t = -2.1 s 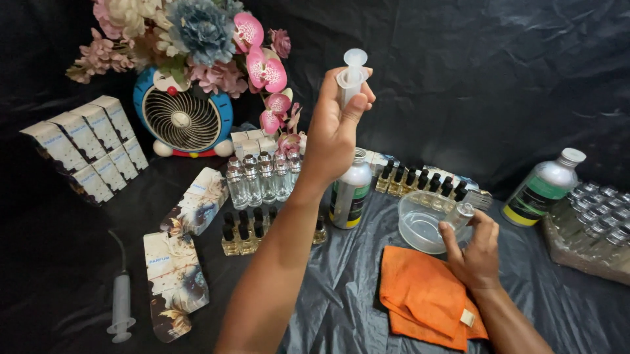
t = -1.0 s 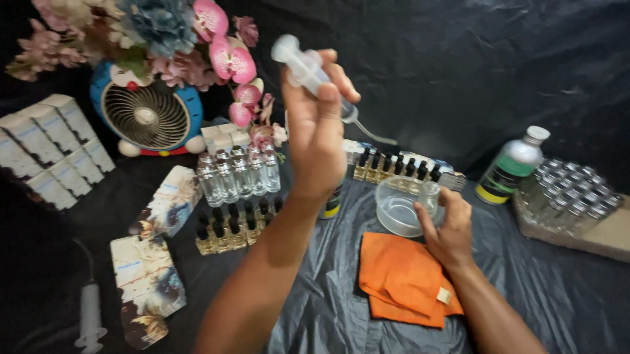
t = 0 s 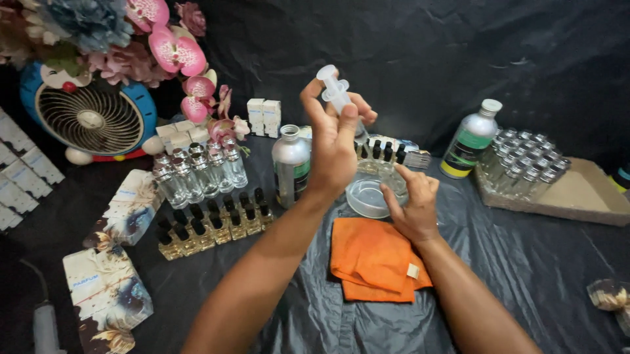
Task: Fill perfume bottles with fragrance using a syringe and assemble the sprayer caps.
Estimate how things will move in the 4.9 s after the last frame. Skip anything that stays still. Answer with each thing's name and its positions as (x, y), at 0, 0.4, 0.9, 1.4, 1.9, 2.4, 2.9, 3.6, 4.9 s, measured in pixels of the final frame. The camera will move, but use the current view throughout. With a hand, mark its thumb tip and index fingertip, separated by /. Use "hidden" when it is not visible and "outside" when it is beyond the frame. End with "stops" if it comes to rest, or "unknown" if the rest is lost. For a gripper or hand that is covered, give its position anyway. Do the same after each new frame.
clear plastic syringe with tube: (343, 104) (350, 115) (355, 123) (358, 125) (364, 127) stops
left hand: (350, 105)/(332, 80) (319, 89)/(344, 92) (335, 92)/(349, 98) (330, 88)/(350, 90) (344, 87)/(361, 96) (345, 92)/(364, 98) (342, 88)/(357, 99) (339, 86)/(359, 97) (346, 87)/(363, 100)

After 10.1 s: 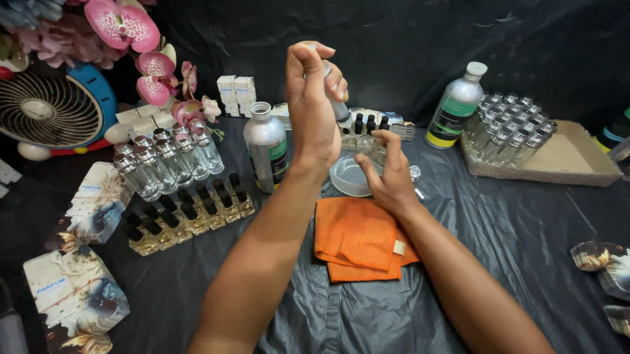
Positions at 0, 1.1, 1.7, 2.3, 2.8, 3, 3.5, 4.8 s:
left hand: (303, 49)/(330, 60) (317, 49)/(339, 64) (317, 49)/(339, 61) (315, 50)/(338, 59) (304, 46)/(331, 63) (316, 54)/(338, 63) (304, 49)/(329, 61) (307, 52)/(334, 64)

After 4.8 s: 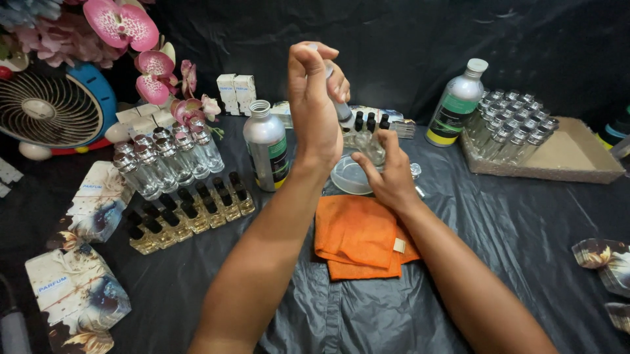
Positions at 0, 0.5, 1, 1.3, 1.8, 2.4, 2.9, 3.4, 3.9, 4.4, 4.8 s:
clear plastic syringe with tube: (337, 97) (338, 100) (339, 95) (337, 96) (342, 98) (335, 94) (321, 103) (321, 111) (321, 117) (321, 169) (310, 180)
clear glass perfume bottle: (371, 149) (373, 149) (376, 144) (372, 148) (375, 145) (374, 143) (382, 144) (383, 143) (382, 141) (387, 144) (376, 147)
left hand: (305, 49)/(333, 62) (314, 48)/(338, 63) (315, 53)/(339, 57) (309, 49)/(335, 64) (317, 51)/(348, 55) (312, 60)/(327, 51) (310, 73)/(335, 95) (314, 83)/(336, 101) (317, 95)/(336, 104) (329, 171)/(337, 178) (319, 206)/(318, 209)
right hand: (355, 153)/(373, 143) (360, 152)/(373, 137) (372, 149)/(375, 128) (359, 152)/(374, 138) (365, 149)/(373, 135) (367, 148)/(372, 126) (374, 147)/(382, 131) (375, 145)/(383, 131) (377, 142)/(377, 127) (365, 150)/(393, 125) (361, 152)/(378, 127)

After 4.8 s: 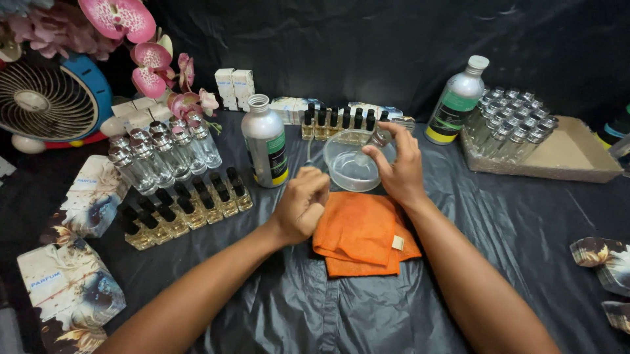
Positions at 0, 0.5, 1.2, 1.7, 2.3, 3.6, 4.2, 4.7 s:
clear plastic syringe with tube: (311, 177) hidden hidden hidden (300, 201) stops
orange cloth: (362, 234) (362, 234) (362, 234) (362, 234) (374, 242) (374, 241) (373, 241) (315, 114)
left hand: (319, 203)/(318, 205) (315, 215)/(312, 215) (334, 202)/(327, 192) (336, 212)/(325, 197) (359, 232)/(368, 211) (348, 235)/(357, 222) (345, 232)/(360, 217) (295, 83)/(292, 89)

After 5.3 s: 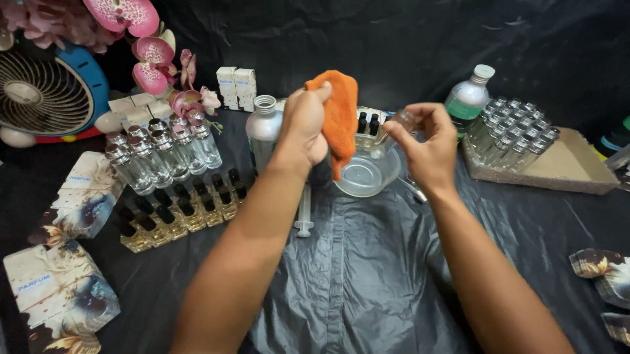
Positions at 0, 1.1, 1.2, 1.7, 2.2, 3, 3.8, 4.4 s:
clear glass perfume bottle: (393, 132) (388, 123) (390, 121) (390, 116) (393, 120) (373, 119) (392, 158) (394, 160)
orange cloth: (337, 118) (388, 163) (389, 164) (393, 165) (397, 168) (371, 104) (405, 146) (408, 147)
left hand: (324, 83)/(329, 86) (351, 112)/(374, 125) (353, 109)/(375, 123) (354, 111)/(386, 117) (357, 112)/(390, 116) (333, 94)/(347, 91) (382, 121)/(394, 118) (382, 118)/(396, 118)
right hand: (382, 124)/(406, 109) (394, 128)/(390, 93) (396, 121)/(390, 93) (396, 108)/(389, 83) (392, 111)/(383, 88) (386, 132)/(392, 139) (392, 181)/(380, 191) (418, 179)/(377, 213)

